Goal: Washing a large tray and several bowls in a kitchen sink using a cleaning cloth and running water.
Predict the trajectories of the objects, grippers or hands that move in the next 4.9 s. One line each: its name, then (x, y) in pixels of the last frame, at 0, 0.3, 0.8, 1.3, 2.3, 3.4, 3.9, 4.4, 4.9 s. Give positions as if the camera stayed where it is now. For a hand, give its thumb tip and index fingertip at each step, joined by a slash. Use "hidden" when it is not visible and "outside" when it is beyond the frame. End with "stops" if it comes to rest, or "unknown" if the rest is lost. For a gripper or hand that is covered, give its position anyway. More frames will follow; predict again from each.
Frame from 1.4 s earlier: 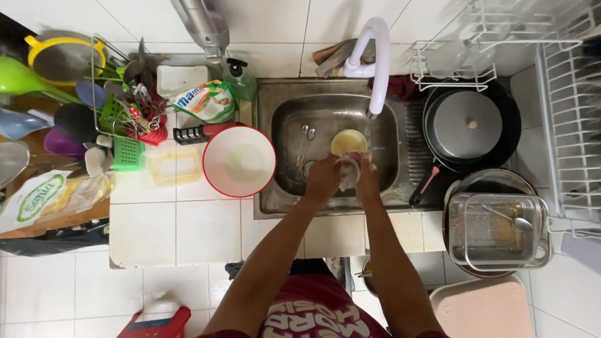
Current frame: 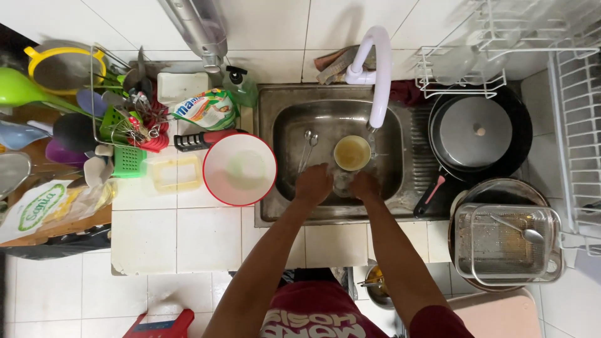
pink cleaning cloth: hidden hidden hidden (350, 159) (334, 151) (364, 155) (353, 175) (343, 192) (347, 167)
small pale yellow bowl: (352, 153) (352, 153) (353, 144) (338, 134) (339, 140) (333, 155) (341, 164) (343, 164) (299, 167)
left hand: (329, 173)/(325, 167) (327, 175)/(325, 169) (323, 174)/(323, 171) (339, 136)/(319, 137) (327, 128)/(332, 120) (314, 138)/(315, 135) (327, 145)/(334, 135) (328, 162)/(329, 147) (278, 162)/(279, 155)
right hand: (349, 179)/(355, 185) (367, 158)/(369, 169) (368, 157)/(369, 159) (348, 147)/(351, 155) (323, 160)/(323, 157) (348, 151)/(356, 152) (350, 158)/(361, 171) (346, 167)/(353, 170) (342, 161)/(349, 166)

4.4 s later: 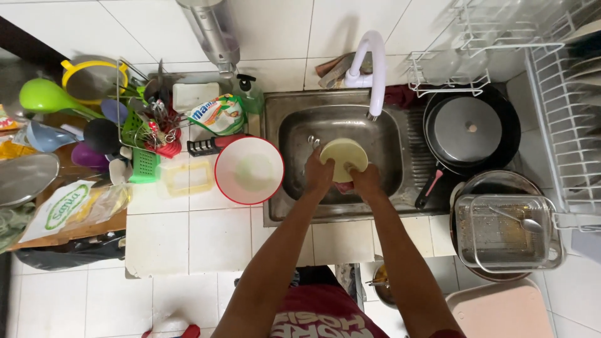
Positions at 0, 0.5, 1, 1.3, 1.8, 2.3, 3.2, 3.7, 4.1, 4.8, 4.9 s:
pink cleaning cloth: (346, 186) (348, 160) (351, 167) (365, 156) hidden hidden (352, 137) (367, 144) (365, 157) (370, 163) (368, 166)
small pale yellow bowl: (344, 160) (303, 163) (339, 154) (361, 137) stops
bunch of metal spoons: (313, 144) (313, 144) (313, 144) (313, 144) (313, 144) (303, 147) (336, 126) (347, 140) (364, 165) (358, 178) (357, 180)
left hand: (330, 156)/(330, 143) (284, 158)/(284, 153) (323, 153)/(316, 145) (322, 155)/(314, 147) (314, 165)/(310, 157) (312, 166)/(310, 158) (330, 137)/(331, 136) (347, 157)/(346, 153) (357, 176)/(362, 177) (343, 188)/(348, 190) (344, 189)/(349, 199)
right hand: (346, 161)/(353, 165) (343, 154)/(350, 160) (349, 156)/(351, 159) (365, 145)/(367, 148) (329, 123)/(337, 131) (308, 138)/(316, 136) (347, 119)/(352, 116) (371, 145)/(367, 133) (370, 157)/(367, 154) (371, 170)/(377, 156) (366, 173)/(376, 158)

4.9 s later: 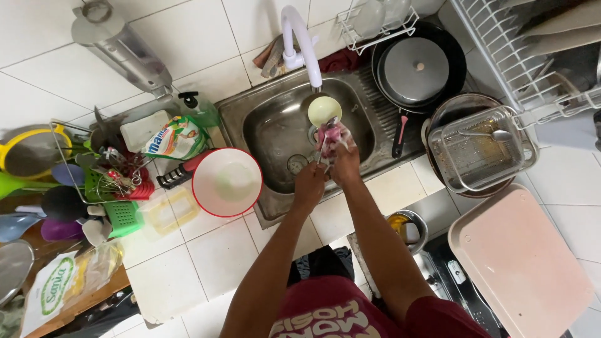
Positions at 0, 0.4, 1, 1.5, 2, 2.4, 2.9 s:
pink cleaning cloth: (333, 138) (359, 125) (314, 150) (313, 158) (317, 176) (338, 150) (336, 125)
bunch of metal spoons: (323, 154) (332, 150) (316, 139) (303, 152) (299, 152) (308, 142) (325, 116)
left hand: (319, 168)/(328, 175) (323, 176)/(331, 180) (316, 175)/(324, 182) (306, 146)/(306, 151) (292, 132)/(289, 131) (301, 118)/(298, 123) (282, 144)/(278, 137)
right hand: (333, 145)/(338, 128) (364, 122)/(364, 118) (315, 147)/(315, 160) (310, 163)/(312, 168) (314, 178)/(314, 174) (334, 150)/(334, 155) (332, 131)/(333, 136)

